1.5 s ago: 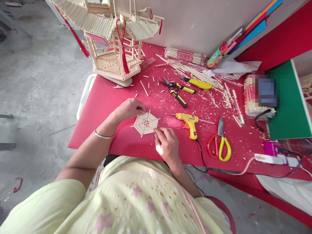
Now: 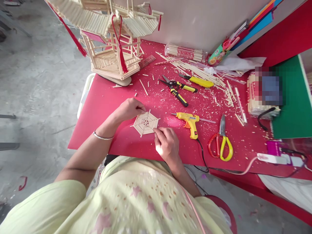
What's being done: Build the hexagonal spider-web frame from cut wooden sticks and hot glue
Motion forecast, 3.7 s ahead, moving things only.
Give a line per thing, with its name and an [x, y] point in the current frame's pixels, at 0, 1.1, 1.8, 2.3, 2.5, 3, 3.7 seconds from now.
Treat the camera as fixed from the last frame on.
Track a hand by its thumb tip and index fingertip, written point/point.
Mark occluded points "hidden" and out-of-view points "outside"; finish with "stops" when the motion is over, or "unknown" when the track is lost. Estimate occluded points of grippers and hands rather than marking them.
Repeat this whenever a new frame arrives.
short cut wooden stick: [143, 113] [143, 113] [144, 108] [144, 107] [144, 107] [145, 107] [143, 111]
left hand: [142, 112]/[145, 113] [143, 112]/[145, 113] [145, 108]/[146, 109] [141, 97]/[142, 98] [139, 98]/[140, 99] [146, 105]/[143, 105] [142, 109]/[144, 112]

